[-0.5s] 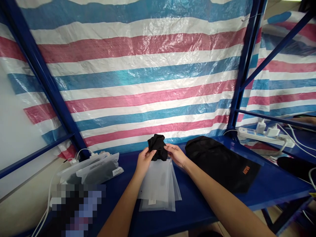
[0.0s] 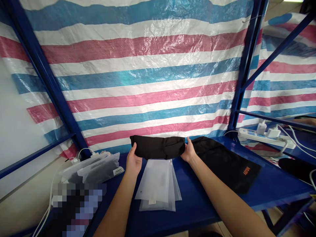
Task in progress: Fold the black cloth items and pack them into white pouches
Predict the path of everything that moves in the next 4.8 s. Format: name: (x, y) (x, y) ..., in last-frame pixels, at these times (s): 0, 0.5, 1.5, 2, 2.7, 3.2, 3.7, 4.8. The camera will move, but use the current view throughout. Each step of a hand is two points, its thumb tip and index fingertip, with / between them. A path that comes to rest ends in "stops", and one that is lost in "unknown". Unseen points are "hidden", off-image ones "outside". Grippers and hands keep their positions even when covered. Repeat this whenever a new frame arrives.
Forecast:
black cloth sleeve: (158, 147) (156, 147) (223, 154) (213, 168) stops
frosted white pouch with black cloth inside: (101, 171) (101, 171) (101, 171) (101, 171) (101, 171) (101, 171) (101, 171) (160, 152)
left hand: (136, 143)/(137, 140) (136, 143)/(137, 143) (252, 178)/(252, 181) (233, 203)/(237, 202) (154, 155)/(155, 159) (152, 154)/(153, 153) (121, 153)/(127, 150) (149, 152)/(150, 159)
right hand: (184, 137)/(178, 139) (178, 139)/(179, 137) (196, 126)/(194, 125) (217, 143)/(220, 145) (206, 145)/(203, 148) (190, 145)/(187, 144) (174, 142)/(174, 144) (171, 152)/(171, 155)

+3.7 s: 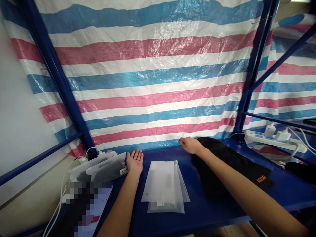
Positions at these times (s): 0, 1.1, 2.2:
frosted white pouch with black cloth inside: (107, 169) (167, 153) (159, 154)
left hand: (128, 153)/(133, 150) (156, 152)/(157, 160) (166, 159)/(167, 157)
right hand: (180, 143)/(180, 144) (177, 153)/(177, 155) (169, 158)/(165, 160)

